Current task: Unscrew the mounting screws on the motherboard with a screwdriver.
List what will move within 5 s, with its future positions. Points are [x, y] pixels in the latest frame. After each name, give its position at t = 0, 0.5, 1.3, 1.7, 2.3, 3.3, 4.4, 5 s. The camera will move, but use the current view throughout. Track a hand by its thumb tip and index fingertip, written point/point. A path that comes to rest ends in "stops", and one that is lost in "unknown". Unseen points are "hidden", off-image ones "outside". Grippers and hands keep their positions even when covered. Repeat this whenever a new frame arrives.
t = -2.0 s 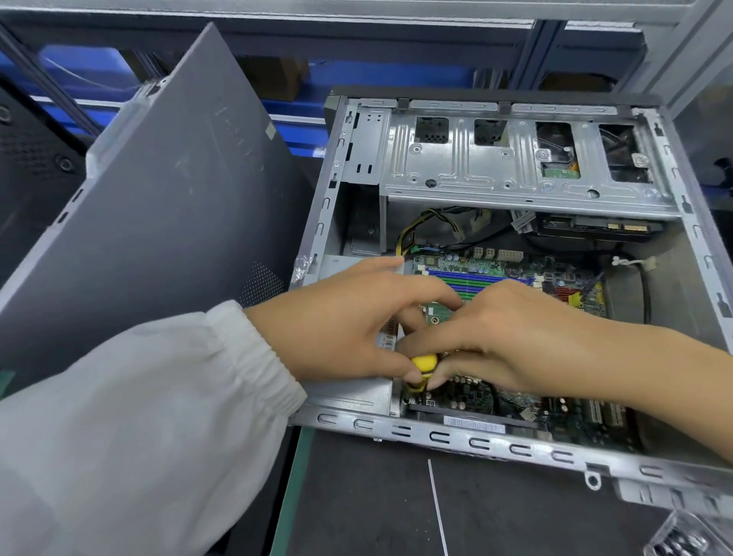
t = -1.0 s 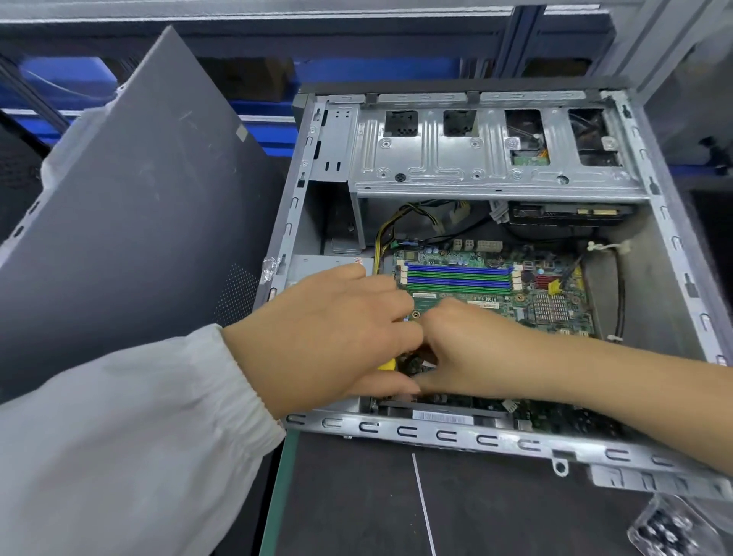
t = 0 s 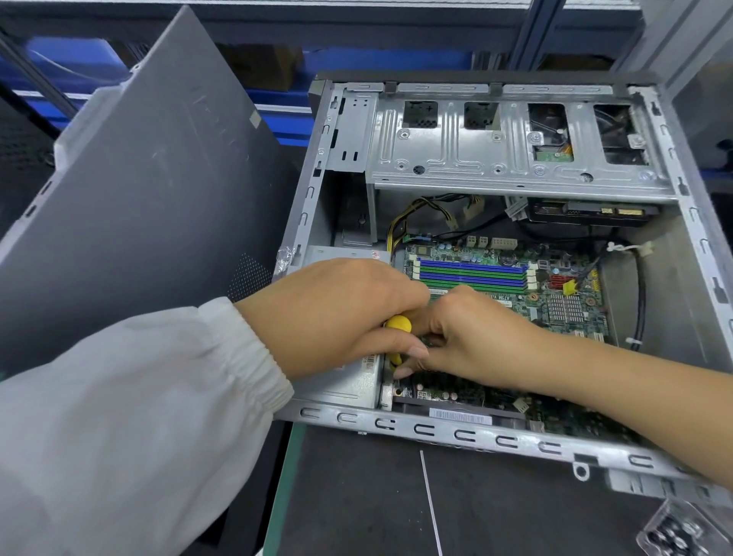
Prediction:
short yellow and black screwdriver: [397, 339] [396, 340] [395, 358] hidden hidden hidden [409, 359] [410, 375]
left hand: [437, 354]/[392, 329] [434, 353]/[393, 327] [403, 372]/[407, 358] [402, 361]/[433, 355] [459, 374]/[391, 366] [441, 379]/[398, 334] [440, 390]/[405, 330] [390, 352]/[421, 344]
right hand: [389, 372]/[401, 363] [391, 369]/[402, 362] [392, 385]/[436, 372] [436, 344]/[422, 335] [414, 375]/[428, 383] [399, 375]/[420, 370] [402, 377]/[421, 378] [398, 380]/[415, 366]

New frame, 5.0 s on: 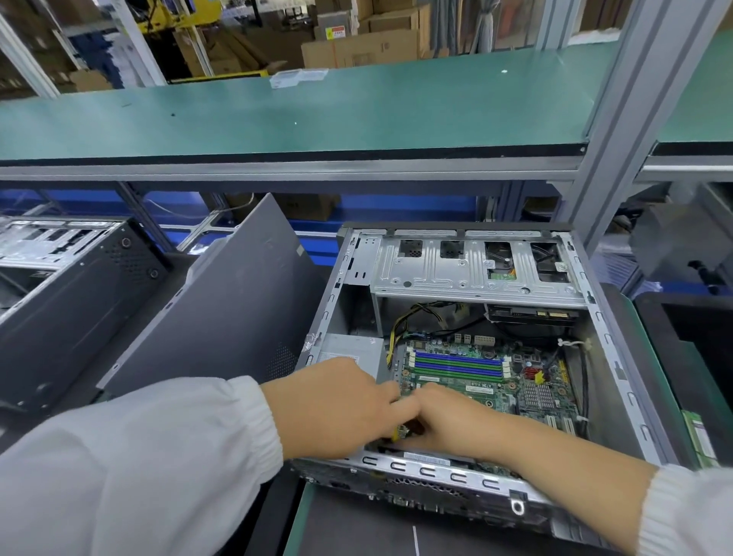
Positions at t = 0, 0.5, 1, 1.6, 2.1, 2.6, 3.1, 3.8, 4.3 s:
short yellow and black screwdriver: [395, 433] [397, 435] [399, 436] [396, 424] [404, 421] [394, 434] [399, 425] [399, 415] [391, 436]
left hand: [378, 409]/[399, 402] [414, 423]/[386, 398] [434, 419]/[387, 398] [380, 401]/[402, 396] [396, 410]/[400, 396] [426, 422]/[381, 391] [404, 411]/[410, 392] [407, 407]/[403, 387] [425, 427]/[411, 402]
right hand: [387, 440]/[403, 432] [394, 435]/[414, 438] [401, 433]/[415, 438] [387, 439]/[399, 430] [391, 437]/[406, 439] [395, 439]/[415, 438] [390, 434]/[396, 429] [392, 436]/[405, 439] [398, 438]/[406, 445]

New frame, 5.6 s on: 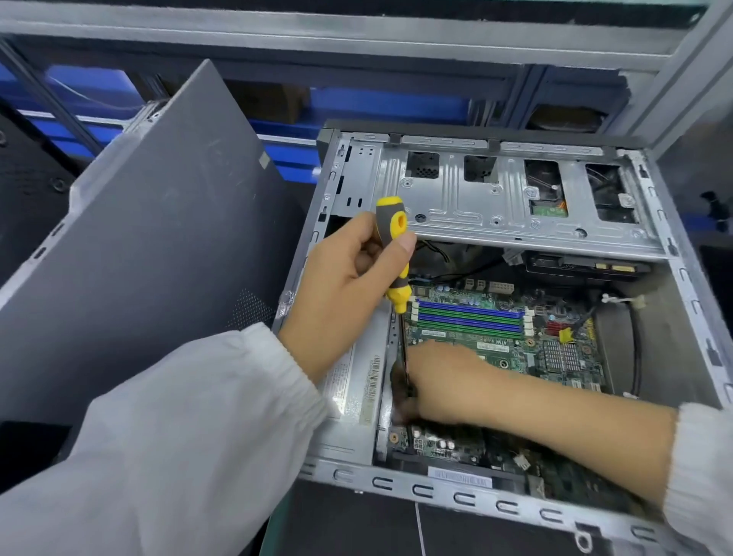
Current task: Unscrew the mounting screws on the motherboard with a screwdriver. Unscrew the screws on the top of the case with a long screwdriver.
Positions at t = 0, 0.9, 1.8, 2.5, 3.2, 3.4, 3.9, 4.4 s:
short yellow and black screwdriver: [399, 287] [317, 411] outside outside outside outside outside hidden
left hand: [406, 238]/[406, 256] [285, 317]/[297, 366] outside outside outside outside outside outside
right hand: [387, 410]/[398, 388] [431, 354]/[451, 356] outside outside outside outside outside unknown

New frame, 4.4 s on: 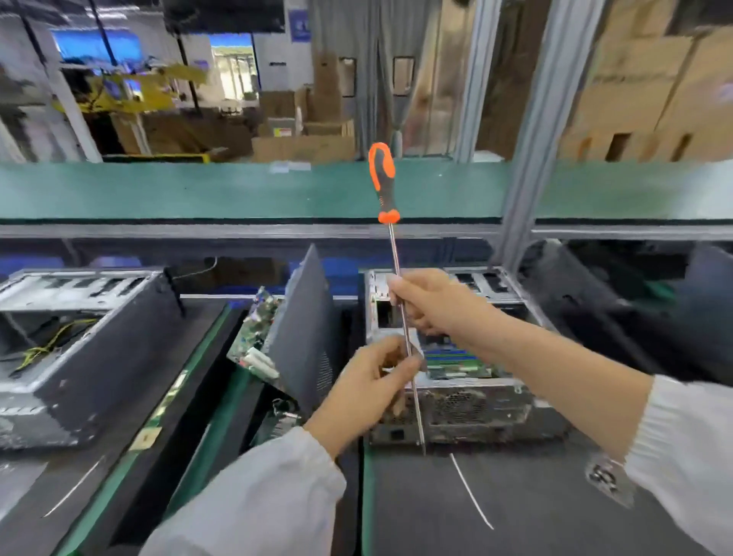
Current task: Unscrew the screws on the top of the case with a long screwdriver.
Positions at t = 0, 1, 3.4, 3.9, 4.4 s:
long orange and black screwdriver: [400, 287] [457, 189] [420, 247] stops
left hand: [416, 359]/[415, 372] [399, 287]/[402, 287] unknown
right hand: [387, 276]/[397, 305] [442, 164]/[450, 189] [404, 236]/[420, 240] [409, 233]/[425, 240] [411, 236]/[426, 243]

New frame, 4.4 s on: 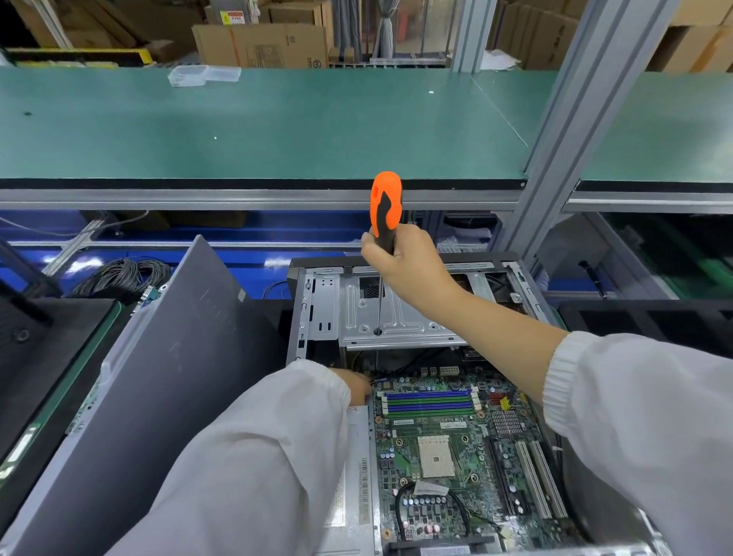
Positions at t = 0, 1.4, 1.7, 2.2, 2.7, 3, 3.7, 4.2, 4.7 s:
left hand: [355, 400]/[359, 388] [367, 311]/[362, 301] [384, 292]/[395, 301] [390, 290]/[398, 292] [382, 284]/[394, 283] [392, 263]/[396, 243] [398, 252]/[403, 240] [409, 248]/[409, 228] [406, 251]/[410, 237]
right hand: [365, 235]/[389, 258] [362, 252]/[396, 270] [348, 262]/[399, 264] [351, 206]/[418, 191] [362, 214]/[409, 188] [377, 220]/[382, 188] [360, 208]/[403, 189] [351, 214]/[396, 192] [378, 214]/[400, 204]

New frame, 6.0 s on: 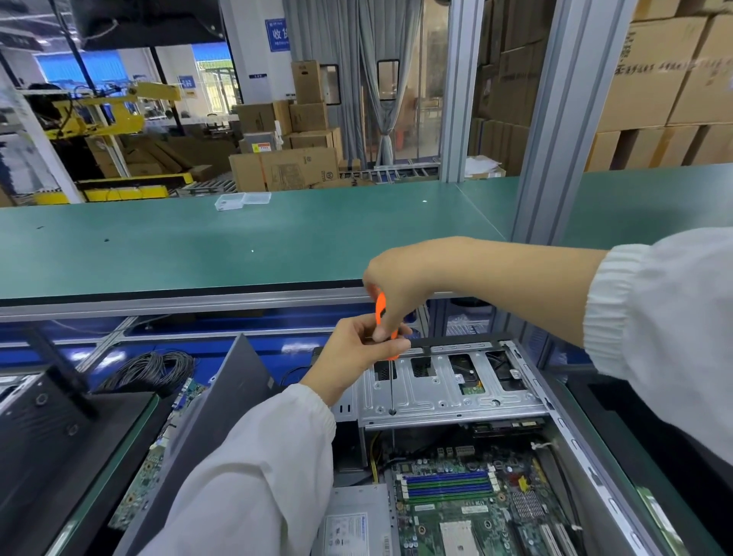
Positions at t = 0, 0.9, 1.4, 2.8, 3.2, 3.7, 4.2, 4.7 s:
long orange and black screwdriver: [389, 367] [385, 369] [387, 370] [374, 359] [367, 356] [300, 328] [329, 500] outside
left hand: [409, 342]/[409, 329] [404, 344]/[406, 333] [406, 349]/[407, 338] [378, 333]/[386, 324] [369, 333]/[378, 324] [271, 285]/[283, 290] [260, 461]/[275, 471] outside
right hand: [374, 326]/[392, 309] [370, 323]/[391, 307] [373, 318]/[394, 304] [416, 458]/[412, 487] [406, 453]/[400, 454] [420, 458]/[417, 464] [457, 476]/[478, 537] outside

